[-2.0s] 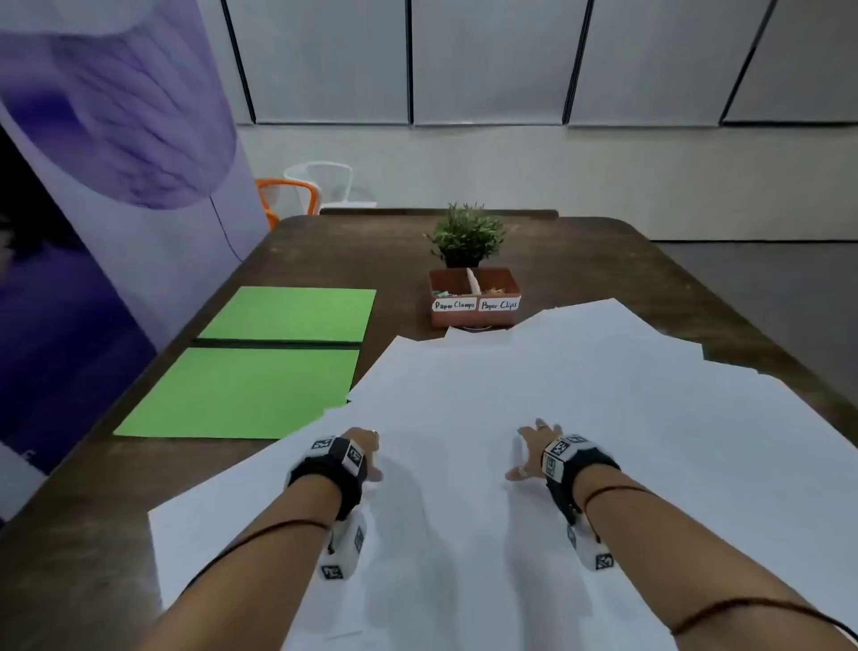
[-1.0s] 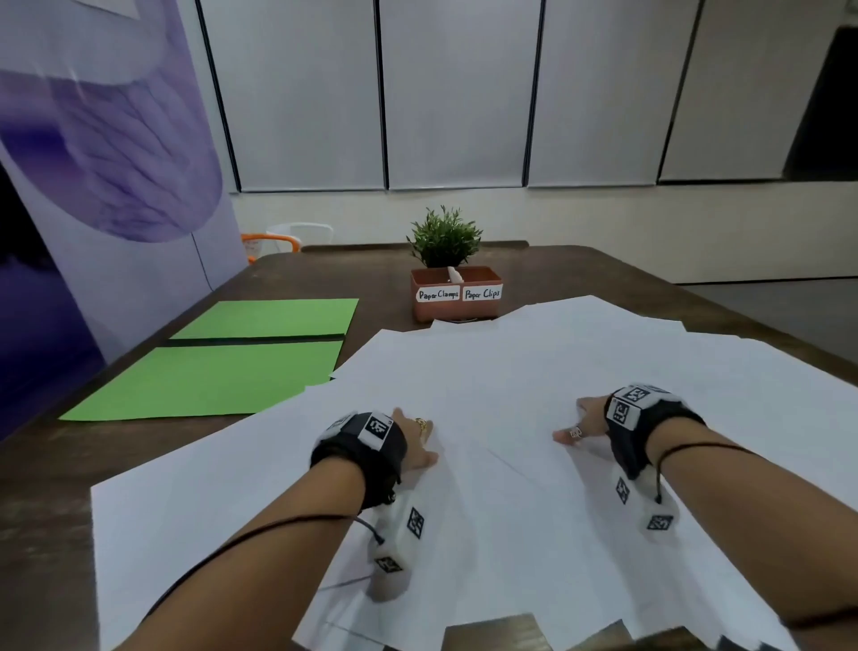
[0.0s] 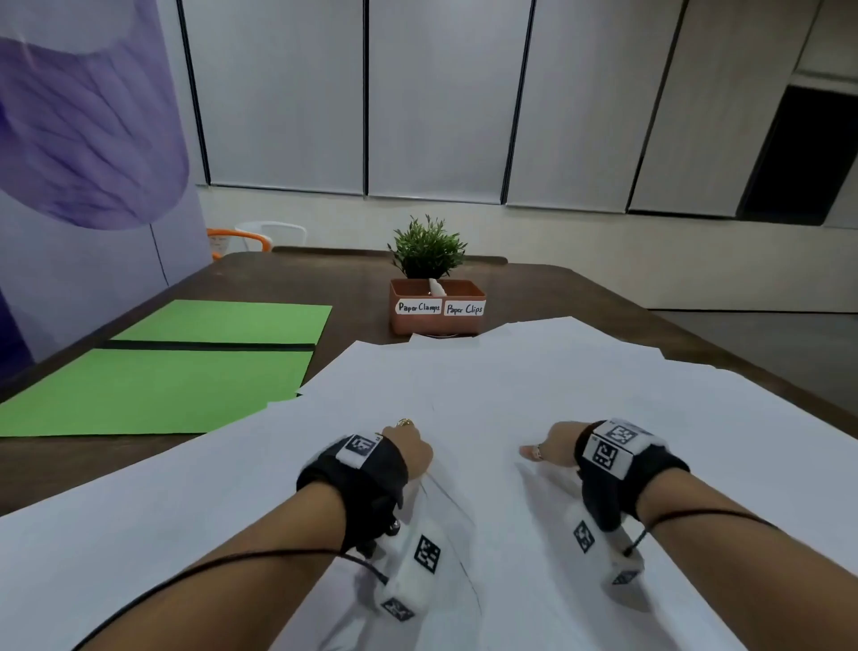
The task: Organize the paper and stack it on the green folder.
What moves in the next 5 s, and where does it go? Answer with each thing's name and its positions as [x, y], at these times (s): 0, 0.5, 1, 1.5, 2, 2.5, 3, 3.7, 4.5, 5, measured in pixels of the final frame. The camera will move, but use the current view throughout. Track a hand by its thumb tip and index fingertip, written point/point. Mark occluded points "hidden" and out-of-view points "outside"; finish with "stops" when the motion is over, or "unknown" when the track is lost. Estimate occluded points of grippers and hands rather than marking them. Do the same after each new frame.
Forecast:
stack of white paper sheets: [476, 436] [507, 443] [530, 444] [511, 435] [513, 377] [486, 428] [493, 381] [489, 381] [481, 279] [488, 371]
left hand: [418, 443]/[407, 444] [431, 427]/[408, 425] [469, 491]/[430, 429] [450, 465]/[393, 390] [427, 397]/[397, 392] [416, 393]/[398, 371] [432, 344]/[421, 320] [442, 308]/[420, 268] [384, 241]/[355, 220] [378, 286]/[347, 247]
right hand: [525, 444]/[560, 460] [577, 470]/[624, 460] [623, 458]/[625, 435] [594, 456]/[589, 438] [610, 386]/[608, 364] [553, 407]/[599, 380] [563, 353]/[567, 329] [547, 367]/[518, 348] [547, 298]/[552, 268] [544, 316]/[566, 275]

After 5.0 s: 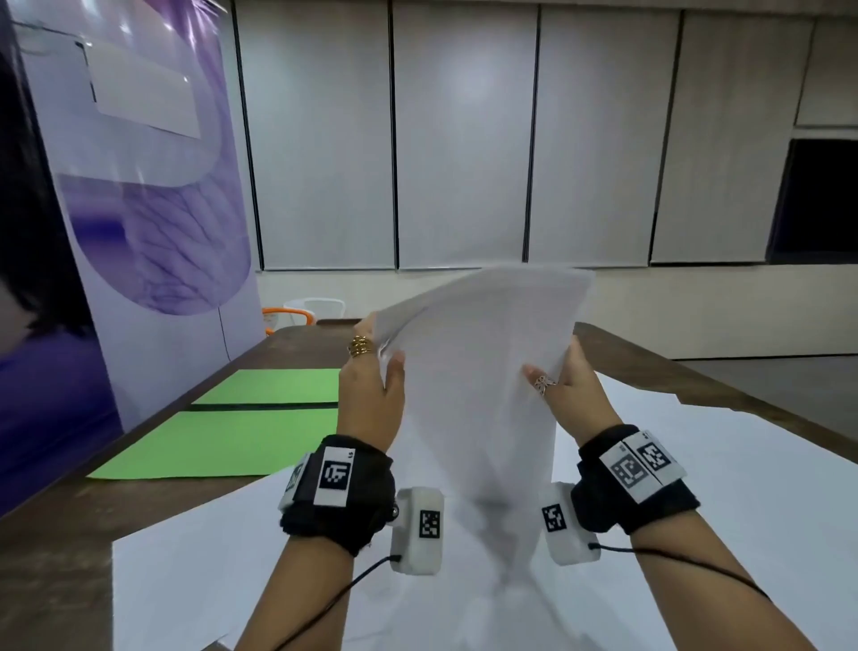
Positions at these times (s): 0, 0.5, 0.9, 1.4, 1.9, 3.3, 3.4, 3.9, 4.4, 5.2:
stack of white paper sheets: [476, 403] [474, 388] [466, 377] [454, 387] [372, 365] [258, 431] stops
stack of white paper sheets: hidden hidden hidden hidden hidden hidden hidden [385, 555] [405, 551] [394, 536]
left hand: [399, 347]/[377, 322] [399, 363]/[383, 355] [397, 362]/[391, 348] [398, 424]/[380, 402] [311, 403]/[314, 395] [293, 538]/[259, 506] [298, 542]/[264, 509] [368, 538]/[318, 509] [352, 489]/[317, 478] [330, 485]/[319, 487]
right hand: [525, 364]/[536, 333] [520, 389]/[529, 367] [509, 381]/[519, 355] [511, 436]/[512, 412] [432, 399]/[445, 377] [390, 519]/[418, 482] [407, 523]/[431, 474] [474, 501]/[499, 489] [504, 532]/[522, 501] [474, 567]/[479, 493]

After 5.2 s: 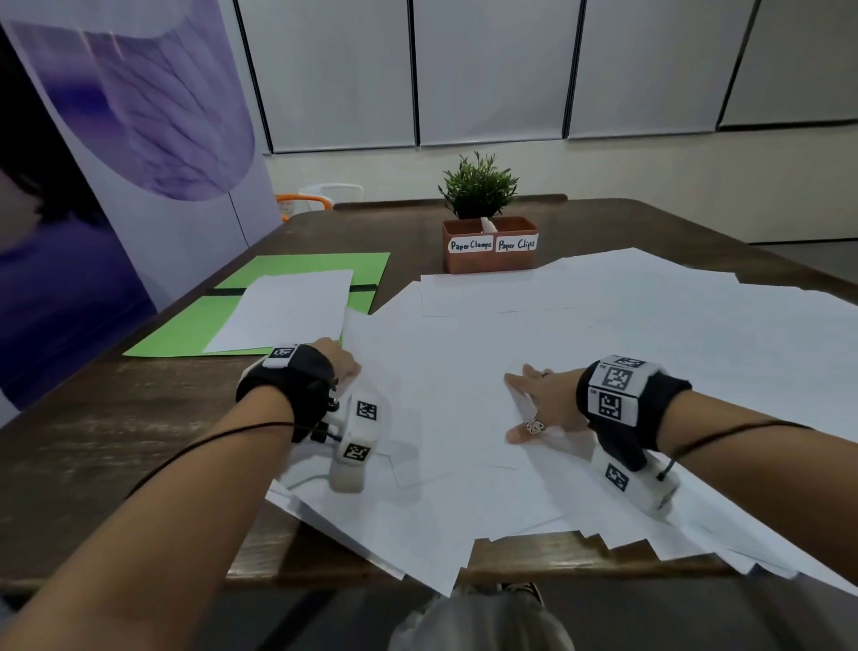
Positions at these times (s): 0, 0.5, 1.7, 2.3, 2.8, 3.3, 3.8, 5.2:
stack of white paper sheets: [422, 409] [418, 355] [440, 273] [445, 232] [446, 161] [465, 238] [478, 268] [454, 269]
left hand: [355, 362]/[344, 365] [363, 349]/[351, 332] [335, 259]/[351, 239] [357, 230]/[361, 223] [371, 148]/[358, 126] [378, 198]/[328, 181] [405, 227]/[354, 198] [392, 382]/[387, 362]
right hand: [504, 438]/[510, 371] [494, 400]/[516, 372] [501, 216]/[505, 221] [507, 214]/[503, 203] [520, 176]/[519, 173] [535, 190]/[537, 178] [554, 246]/[563, 198] [532, 383]/[533, 355]

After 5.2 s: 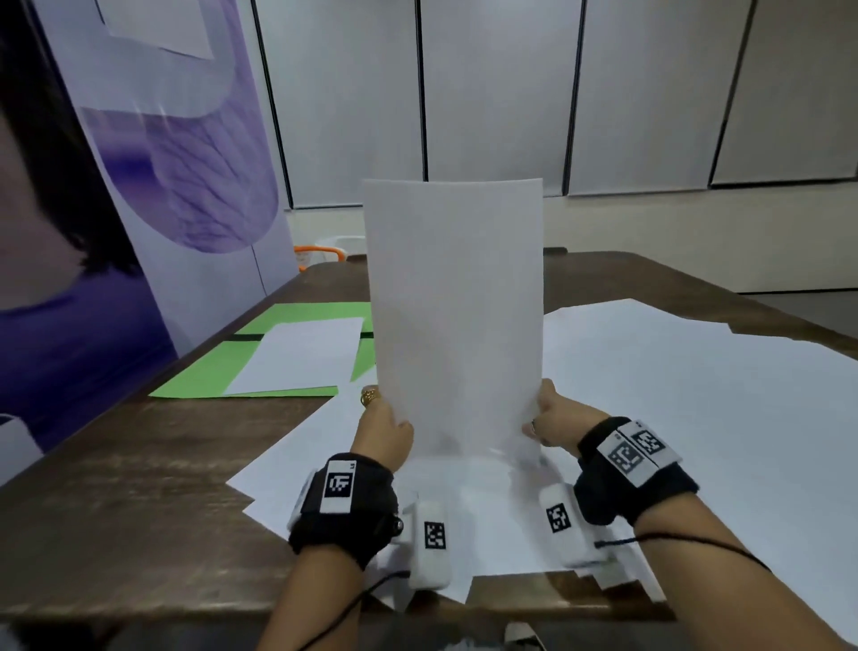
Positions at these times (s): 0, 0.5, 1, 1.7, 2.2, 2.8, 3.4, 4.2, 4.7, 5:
stack of white paper sheets: [457, 319] [355, 315] [312, 344] [295, 345] stops
stack of white paper sheets: hidden hidden hidden hidden [436, 462] [453, 458] [450, 432] [456, 365] [444, 256] [454, 205]
left hand: [397, 423]/[394, 404] [292, 337]/[289, 330] [254, 357]/[254, 350] [338, 421]/[304, 426] [377, 438]/[341, 444] [387, 415]/[373, 403] [394, 392]/[378, 401] [384, 376]/[387, 369] [363, 267]/[373, 255] [369, 197]/[379, 175]
right hand: [529, 427]/[530, 400] [424, 347]/[415, 348] [348, 379]/[355, 370] [462, 404]/[483, 377] [470, 396]/[477, 378] [499, 430]/[517, 381] [501, 394]/[531, 365] [513, 355]/[535, 339] [528, 226]/[527, 221] [538, 203]/[550, 193]

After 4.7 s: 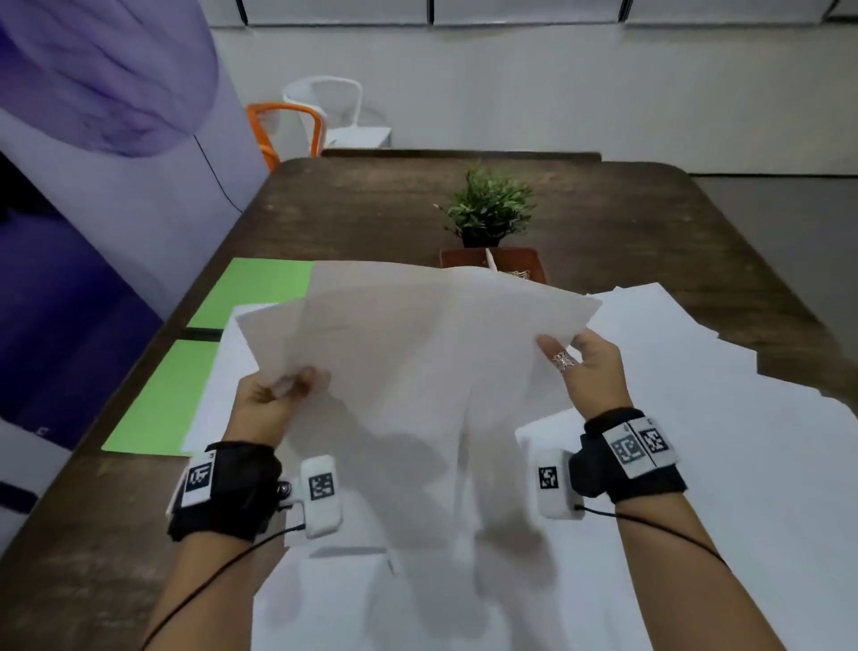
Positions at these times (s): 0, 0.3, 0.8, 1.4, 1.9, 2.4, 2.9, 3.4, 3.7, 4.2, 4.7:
stack of white paper sheets: [418, 383] [432, 339] [428, 325] [484, 265] [480, 342] [471, 408] [472, 367] [477, 399] [466, 354] [463, 324] [459, 291]
left hand: [314, 374]/[321, 385] [307, 316]/[314, 320] [305, 279]/[318, 296] [333, 260]/[328, 258] [368, 349]/[362, 337] [415, 408]/[405, 388] [382, 347]/[384, 351] [395, 348]/[402, 336] [375, 316]/[371, 306] [365, 331]/[364, 330] [376, 314]/[348, 309]
right hand: [538, 333]/[539, 330] [557, 328]/[579, 300] [549, 365]/[561, 349] [587, 302]/[600, 287] [559, 378]/[555, 364] [550, 398]/[546, 392] [551, 368]/[547, 343] [576, 400]/[549, 359] [732, 381]/[586, 326] [540, 356]/[551, 335] [521, 328]/[575, 274]

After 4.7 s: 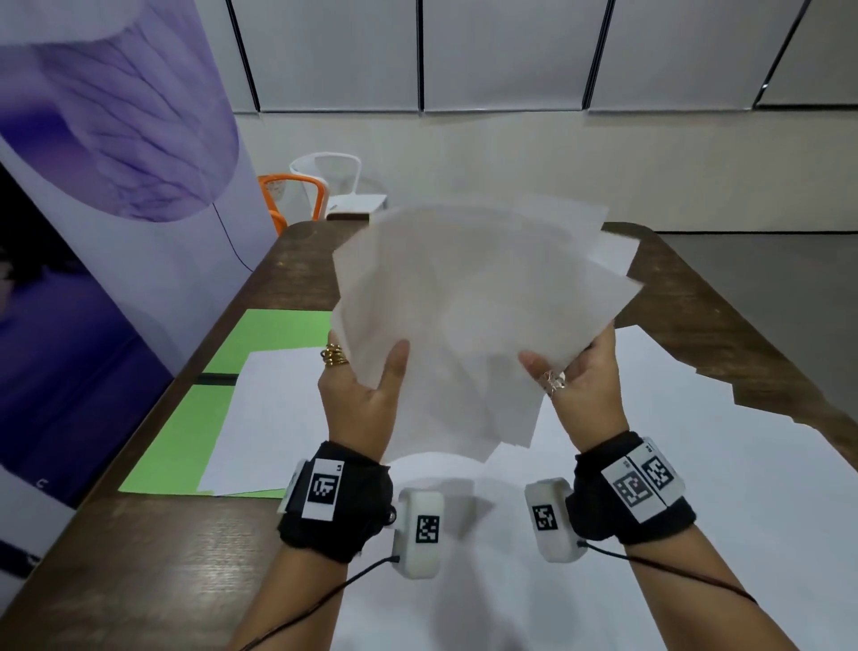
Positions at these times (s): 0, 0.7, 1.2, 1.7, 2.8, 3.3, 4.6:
stack of white paper sheets: [472, 322] [464, 404] [464, 410] [469, 432] [459, 436] [453, 411] [286, 430]
left hand: [408, 340]/[379, 340] [384, 359]/[384, 352] [391, 361]/[379, 356] [413, 401]/[385, 381] [394, 456]/[375, 445] [389, 447]/[366, 426] [254, 420]/[225, 426]
right hand: [524, 352]/[563, 306] [509, 383]/[522, 358] [515, 385]/[523, 376] [510, 422]/[526, 409] [493, 458]/[508, 450] [513, 443]/[516, 419] [326, 417]/[343, 420]

